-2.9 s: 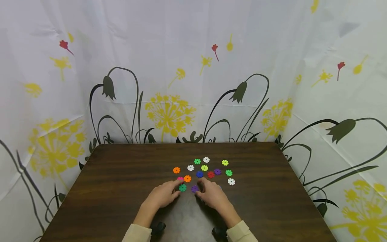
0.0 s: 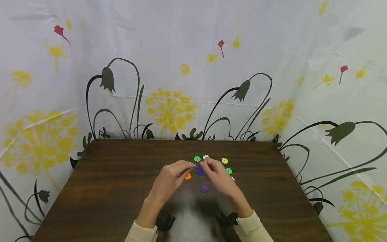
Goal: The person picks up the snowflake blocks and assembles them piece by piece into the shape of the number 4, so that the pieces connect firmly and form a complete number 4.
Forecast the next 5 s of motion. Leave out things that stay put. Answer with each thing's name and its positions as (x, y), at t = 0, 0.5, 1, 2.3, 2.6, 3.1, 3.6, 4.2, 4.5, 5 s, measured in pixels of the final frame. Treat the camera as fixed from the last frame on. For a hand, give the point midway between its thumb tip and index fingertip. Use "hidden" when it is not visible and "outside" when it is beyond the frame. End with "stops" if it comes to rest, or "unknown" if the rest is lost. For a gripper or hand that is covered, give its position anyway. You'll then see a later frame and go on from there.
dark green snowflake block: (195, 167) (187, 163) (161, 156) (166, 159) (172, 163) (180, 166) (186, 167) (190, 170) (190, 170) (188, 166)
purple snowflake block: (199, 167) (194, 162) (166, 153) (171, 157) (178, 161) (187, 165) (192, 165) (195, 168) (195, 169) (193, 166)
purple snowflake block: (204, 188) (204, 188) (204, 188) (202, 181) (200, 171) (200, 162) (199, 162) stops
left hand: (187, 168) (180, 163) (154, 158) (160, 159) (166, 161) (174, 163) (178, 164) (181, 167) (181, 168) (180, 165)
right hand: (195, 168) (192, 169) (198, 187) (195, 176) (194, 167) (195, 159) (195, 160) stops

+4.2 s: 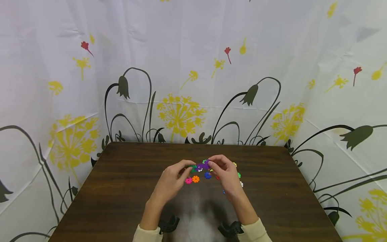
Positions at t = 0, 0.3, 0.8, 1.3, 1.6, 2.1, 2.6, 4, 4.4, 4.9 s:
dark green snowflake block: (194, 169) (194, 169) (192, 166) (199, 167) (198, 163) (192, 165) (161, 157) (160, 157) (164, 158) (182, 163)
purple snowflake block: (200, 167) (200, 168) (198, 166) (203, 167) (202, 163) (198, 163) (168, 154) (165, 156) (169, 156) (187, 162)
purple snowflake block: (205, 165) (205, 166) (203, 164) (208, 165) (207, 163) (201, 161) (173, 152) (171, 154) (175, 155) (193, 162)
light blue snowflake block: (224, 192) (224, 192) (224, 192) (224, 192) (224, 192) (224, 192) (224, 192) (226, 191) (219, 180) (211, 171)
left hand: (187, 167) (187, 168) (187, 165) (193, 164) (192, 160) (195, 162) (166, 153) (163, 154) (167, 156) (184, 162)
right hand: (201, 160) (201, 162) (199, 162) (205, 160) (204, 160) (197, 159) (208, 167) (219, 190) (213, 180) (206, 171)

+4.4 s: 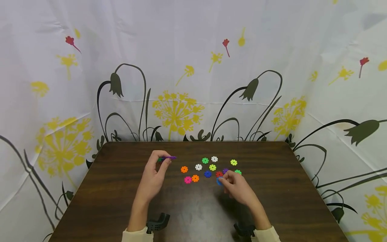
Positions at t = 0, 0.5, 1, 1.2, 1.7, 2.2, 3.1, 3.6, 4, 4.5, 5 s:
dark green snowflake block: (160, 160) (179, 165) (187, 167) (188, 168) hidden hidden (180, 165) (174, 170) (177, 172) (175, 171) (180, 172)
purple snowflake block: (166, 158) (184, 164) (192, 168) (193, 168) (193, 167) (195, 170) (186, 164) (187, 162) (182, 162) (189, 168) (186, 168)
purple snowflake block: (172, 157) (190, 165) (198, 169) (199, 170) (201, 166) (202, 168) (193, 162) (187, 159) (183, 159) (190, 164) (193, 166)
light blue snowflake block: (219, 182) (210, 174) (208, 171) (208, 170) (208, 168) (209, 169) (200, 161) (192, 155) (188, 152) (194, 161) (201, 164)
white snowflake block: (240, 182) (240, 182) (240, 182) (240, 182) (240, 182) (240, 182) (240, 182) (240, 182) (239, 184) (238, 172) (234, 158)
left hand: (164, 158) (181, 165) (189, 168) (190, 169) (195, 167) (198, 168) (185, 163) (177, 161) (174, 159) (182, 163) (187, 166)
right hand: (213, 180) (205, 173) (202, 169) (202, 169) (204, 166) (205, 166) (232, 177) (232, 180) (233, 182) (232, 173) (227, 161)

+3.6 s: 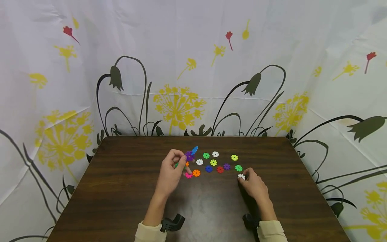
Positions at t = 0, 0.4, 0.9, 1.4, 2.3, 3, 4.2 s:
dark green snowflake block: (176, 165) (179, 167) (177, 166) (182, 168) stops
purple snowflake block: (189, 158) (184, 158) (191, 163) (188, 164) (188, 166) hidden (185, 160)
purple snowflake block: (189, 155) (185, 154) (192, 160) (195, 161) (195, 163) (199, 168) (186, 156)
light blue snowflake block: (194, 151) (190, 148) (196, 157) (203, 160) (204, 162) (206, 166) (186, 149)
white snowflake block: (241, 177) (240, 179) (240, 168) (238, 154) (212, 159) (211, 165) (184, 145)
left hand: (179, 157) (176, 154) (183, 159) (189, 162) (189, 164) (190, 167) (178, 154)
right hand: (233, 175) (234, 178) (233, 168) (228, 157) (206, 159) (206, 162) (212, 170)

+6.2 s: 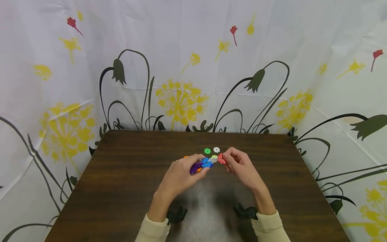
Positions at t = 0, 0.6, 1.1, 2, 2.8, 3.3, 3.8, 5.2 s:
purple snowflake block: (193, 170) (197, 171) (195, 170) (190, 156) (191, 162) (193, 162) (193, 164) hidden
purple snowflake block: (198, 166) (201, 168) (200, 168) (191, 151) (194, 159) (195, 159) (195, 161) hidden
light blue snowflake block: (206, 163) (209, 165) (207, 165) (193, 145) (196, 153) (199, 154) (199, 157) (199, 158)
white snowflake block: (213, 159) (216, 162) (214, 162) (195, 138) (201, 146) (203, 148) (203, 151) (204, 154)
red snowflake block: (222, 159) (223, 162) (221, 163) (198, 131) (207, 140) (210, 143) (212, 147) (210, 150)
neon yellow snowflake block: (215, 157) (215, 157) (215, 157) (215, 157) (213, 159) (215, 149) (221, 143) (215, 146)
left hand: (200, 165) (204, 168) (203, 167) (184, 145) (188, 153) (187, 154) (188, 156) (188, 158)
right hand: (215, 159) (215, 162) (213, 161) (212, 155) (207, 160) (210, 152) (215, 143) (208, 145)

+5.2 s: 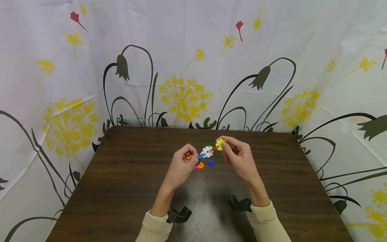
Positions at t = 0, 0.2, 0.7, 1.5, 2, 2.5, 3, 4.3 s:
dark green snowflake block: hidden hidden (184, 157) (187, 146) (198, 148) (201, 147) (201, 150) (196, 150)
purple snowflake block: hidden hidden (187, 146) (183, 138) (192, 141) (194, 141) (199, 146) (200, 145)
purple snowflake block: hidden hidden (189, 144) (183, 135) (190, 137) (192, 138) (198, 144) (201, 142)
light blue snowflake block: (202, 156) (202, 155) (191, 142) (182, 130) (187, 133) (190, 136) (197, 142) (205, 137)
white snowflake block: (207, 152) (208, 150) (195, 136) (180, 122) (184, 125) (186, 129) (195, 137) (207, 130)
red snowflake block: (214, 148) (215, 147) (200, 132) (179, 117) (181, 120) (184, 124) (195, 134) (211, 125)
neon yellow snowflake block: (220, 145) (221, 142) (205, 126) (178, 108) (178, 111) (180, 117) (193, 127) (216, 118)
dark blue snowflake block: (210, 163) (210, 163) (210, 163) (211, 162) (210, 161) (215, 146) (207, 147) (202, 148)
left hand: (191, 155) (191, 154) (180, 143) (184, 137) (194, 143) (196, 149) (198, 154) (198, 145)
right hand: (212, 143) (212, 139) (204, 156) (203, 161) (205, 158) (209, 144) (205, 145) (200, 149)

